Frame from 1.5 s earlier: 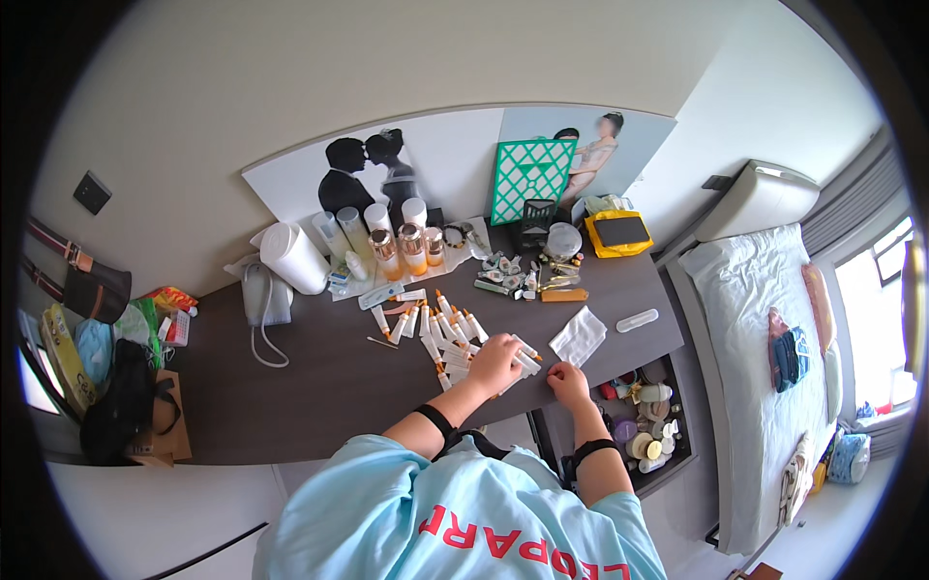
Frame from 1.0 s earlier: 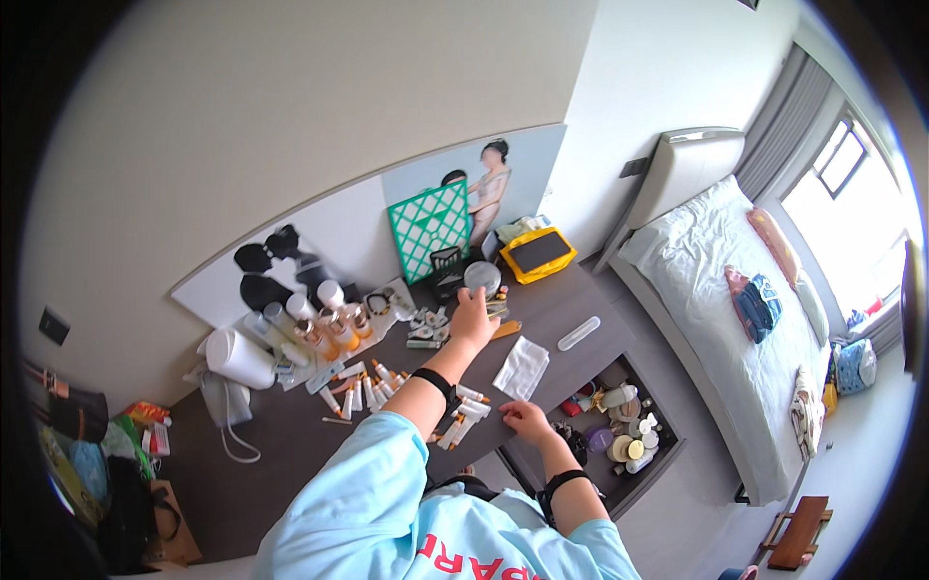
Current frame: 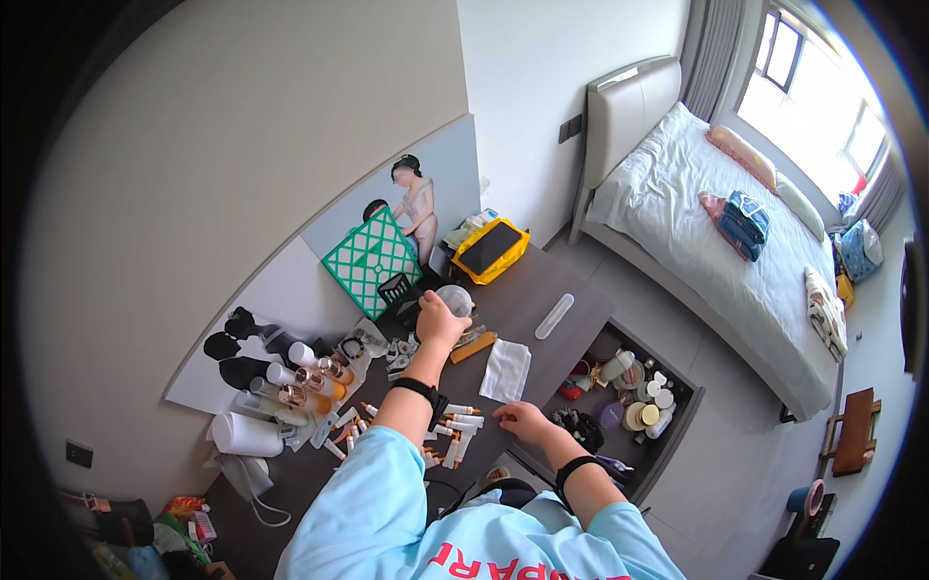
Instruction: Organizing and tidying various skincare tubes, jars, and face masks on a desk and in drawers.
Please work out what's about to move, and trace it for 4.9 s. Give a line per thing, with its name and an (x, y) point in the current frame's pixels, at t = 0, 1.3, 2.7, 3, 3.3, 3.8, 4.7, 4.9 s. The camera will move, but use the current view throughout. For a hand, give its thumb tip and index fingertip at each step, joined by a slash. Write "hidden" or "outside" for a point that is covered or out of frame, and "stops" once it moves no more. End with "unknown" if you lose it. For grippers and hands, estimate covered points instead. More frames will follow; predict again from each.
round clear plastic jar: (454, 302) (547, 406) stops
bunch of gold hair clips: (470, 335) (470, 335) (470, 335) (470, 335) (470, 335) (468, 340) (481, 343) (511, 352)
orange wooden comb: (473, 347) (473, 347) (473, 347) (473, 347) (475, 359) (461, 380) stops
left hand: (466, 317)/(433, 296) (536, 468)/(530, 449) (526, 423)/(521, 414) (478, 365)/(474, 349) (481, 373)/(479, 366) (450, 343)/(452, 346) (490, 347)/(493, 363) (516, 352)/(515, 362)
right hand: (505, 425)/(496, 415) (539, 426)/(534, 427) (562, 393)/(563, 384) (504, 359)/(501, 354) (483, 332)/(476, 319) (479, 353)/(485, 342) (488, 361)/(496, 362) (516, 368)/(519, 368)

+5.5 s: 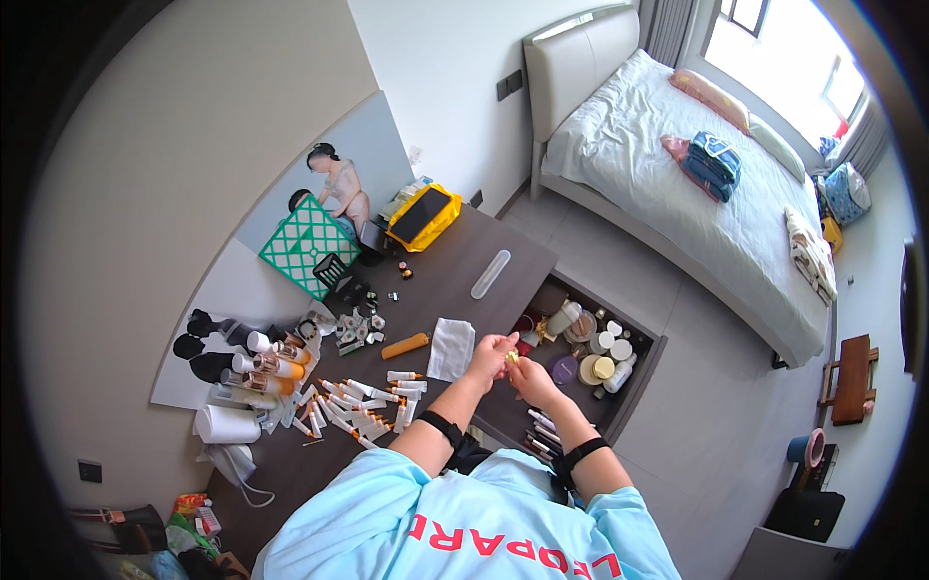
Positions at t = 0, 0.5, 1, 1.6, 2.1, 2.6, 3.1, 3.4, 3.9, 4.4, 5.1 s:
bunch of gold hair clips: (511, 357) (512, 384) (514, 359) (518, 360) (517, 359) (519, 375) (514, 372) (519, 383) hidden hidden hidden
bunch of small dark hair clips: (405, 270) (405, 270) (405, 270) (405, 270) (405, 270) (405, 270) (405, 270) (405, 270) (405, 270) (405, 270) (403, 294)
left hand: (515, 332)/(515, 345) (511, 360)/(508, 371) (502, 382)/(485, 381) (497, 379)/(497, 384) (499, 378)/(502, 383) (501, 373)/(503, 379) (503, 378)/(501, 382) (504, 378)/(504, 382) (478, 349)/(481, 348) (367, 338)/(363, 326) (396, 312)/(392, 302)
right hand: (509, 362)/(512, 372) (517, 377)/(513, 387) (521, 356)/(521, 349) (522, 358)/(528, 346) (526, 362)/(526, 349) (524, 386)/(532, 374) (519, 377)/(517, 366) (532, 390)/(526, 384) (508, 330)/(506, 324) (406, 328)/(401, 319) (411, 299)/(406, 288)

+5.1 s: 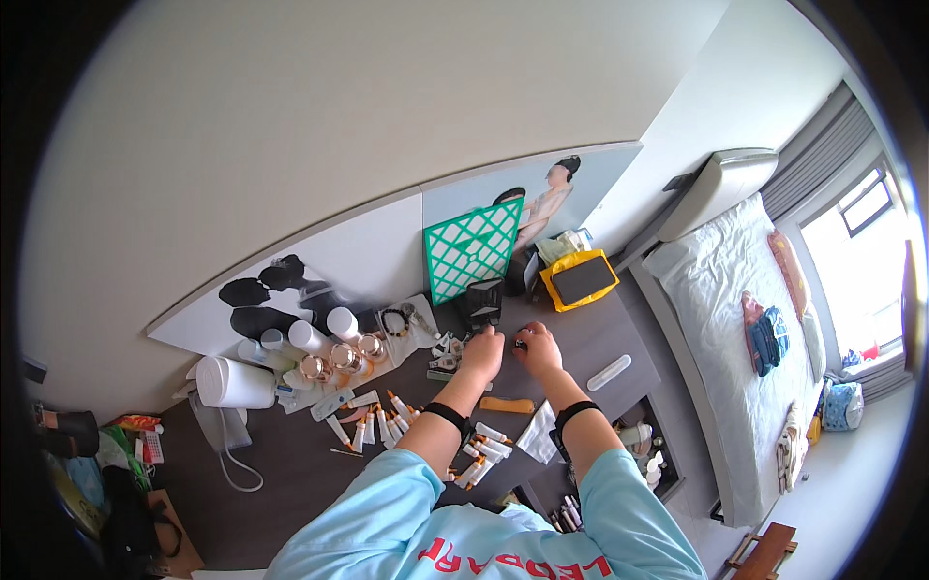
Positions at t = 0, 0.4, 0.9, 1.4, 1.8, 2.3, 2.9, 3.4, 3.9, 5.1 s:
bunch of small dark hair clips: (520, 342) (507, 359) (464, 390) (482, 396) (464, 394) (438, 391) (439, 406) (534, 411) (612, 462) (575, 454)
left hand: (496, 351)/(496, 339) (509, 361)/(502, 347) (457, 360)/(465, 366) (476, 401)/(474, 389) (467, 405)/(470, 402) (435, 369)/(434, 361) (426, 376)/(445, 374) (534, 386)/(537, 388) (612, 443)/(615, 442) (570, 447)/(575, 445)
right hand: (518, 347)/(519, 334) (513, 364)/(516, 362) (478, 378)/(475, 372) (490, 390)/(495, 377) (533, 380)/(530, 377) (544, 418)/(549, 412) (471, 399)/(475, 387) (546, 391)/(537, 388) (614, 451)/(613, 443) (568, 451)/(563, 449)

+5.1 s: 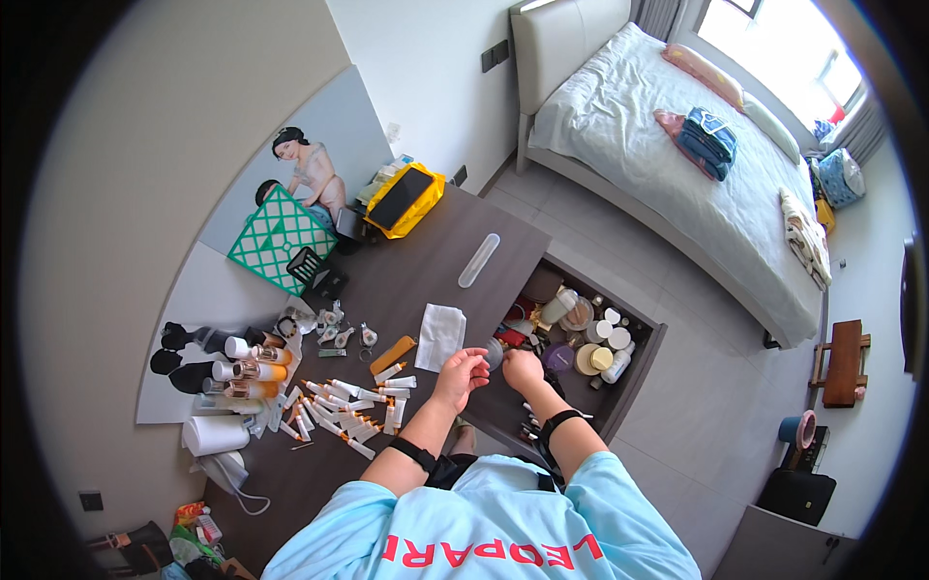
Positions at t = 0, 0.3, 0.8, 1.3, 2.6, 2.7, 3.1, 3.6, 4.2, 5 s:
bunch of clear skincare capsules: (335, 328) (335, 328) (335, 328) (335, 328) (361, 326) (363, 327) (367, 334) (363, 332) (363, 338) (385, 354)
left hand: (478, 353)/(484, 349) (461, 355)/(468, 350) (438, 346)/(443, 341) (379, 335)/(380, 332) (362, 328)/(357, 318) (365, 332)/(357, 317) (365, 338)/(352, 323) (363, 327)/(363, 315) (356, 335)/(359, 322) (365, 339)/(359, 328)
right hand: (508, 357)/(507, 357) (515, 359)/(516, 352) (503, 341)/(499, 332) (484, 329)/(482, 323) (387, 338)/(399, 326) (389, 336)/(402, 325) (383, 327)/(393, 325) (367, 323)/(371, 324) (359, 332)/(378, 326) (377, 315)/(387, 330)

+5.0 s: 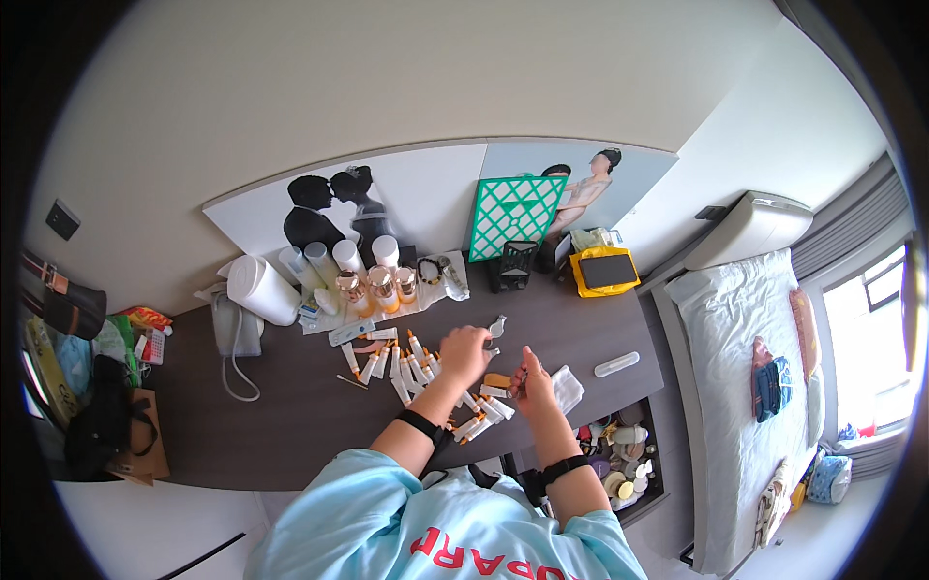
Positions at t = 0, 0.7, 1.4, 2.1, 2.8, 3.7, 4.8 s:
bunch of clear skincare capsules: (518, 383) (517, 382) (522, 387) (516, 369) (553, 385) (522, 446) (515, 442)
left hand: (496, 351)/(496, 337) (477, 342)/(473, 336) (484, 353)/(478, 352) (516, 344)/(509, 349) (541, 368)/(541, 369) (526, 417)/(525, 420) (517, 424)/(518, 427)
right hand: (528, 344)/(523, 362) (523, 352)/(517, 367) (525, 357)/(524, 367) (514, 360)/(514, 359) (564, 366)/(548, 368) (506, 445)/(512, 444) (508, 450)/(523, 434)

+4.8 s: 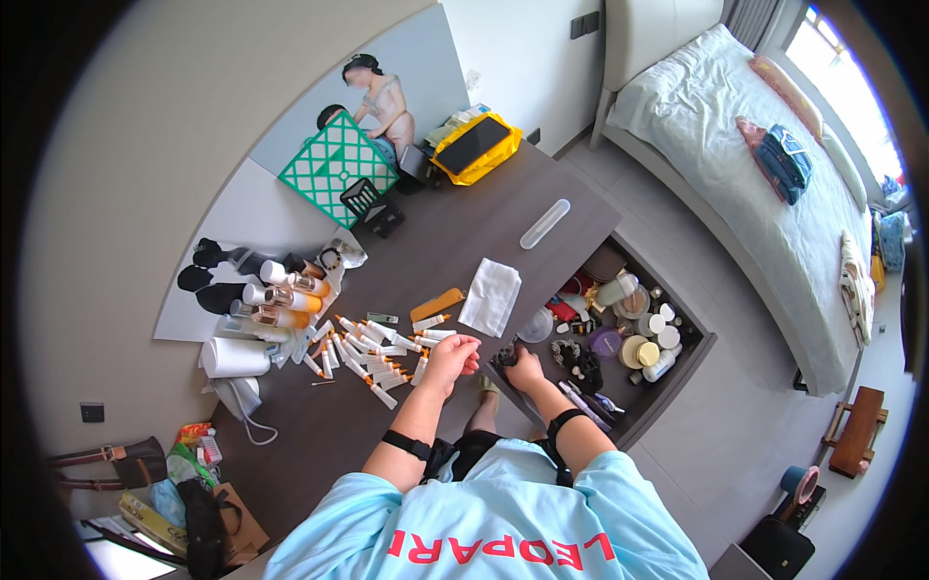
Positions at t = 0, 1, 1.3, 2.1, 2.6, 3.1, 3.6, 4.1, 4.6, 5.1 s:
orange wooden comb: (437, 303) (437, 303) (437, 303) (437, 303) (452, 295) (483, 262) (548, 222) (547, 226) (535, 341) (586, 343)
long translucent plastic case: (544, 223) (544, 223) (544, 223) (544, 223) (544, 223) (544, 223) (556, 210) (560, 223) (549, 337) (599, 341)
left hand: (473, 340)/(479, 341) (462, 366)/(466, 367) (429, 359)/(431, 360) (430, 337)/(432, 337) (440, 300)/(437, 293) (483, 282)/(468, 271) (540, 240)/(534, 228) (547, 252)/(535, 242) (535, 367)/(523, 356) (579, 367)/(568, 352)
right hand: (509, 366)/(521, 341) (513, 356)/(510, 348) (520, 359)/(517, 354) (509, 345)/(510, 338) (512, 348)/(512, 340) (525, 319)/(531, 293) (515, 320)/(517, 285) (518, 320)/(516, 288) (602, 352)/(606, 346) (602, 365)/(604, 359)

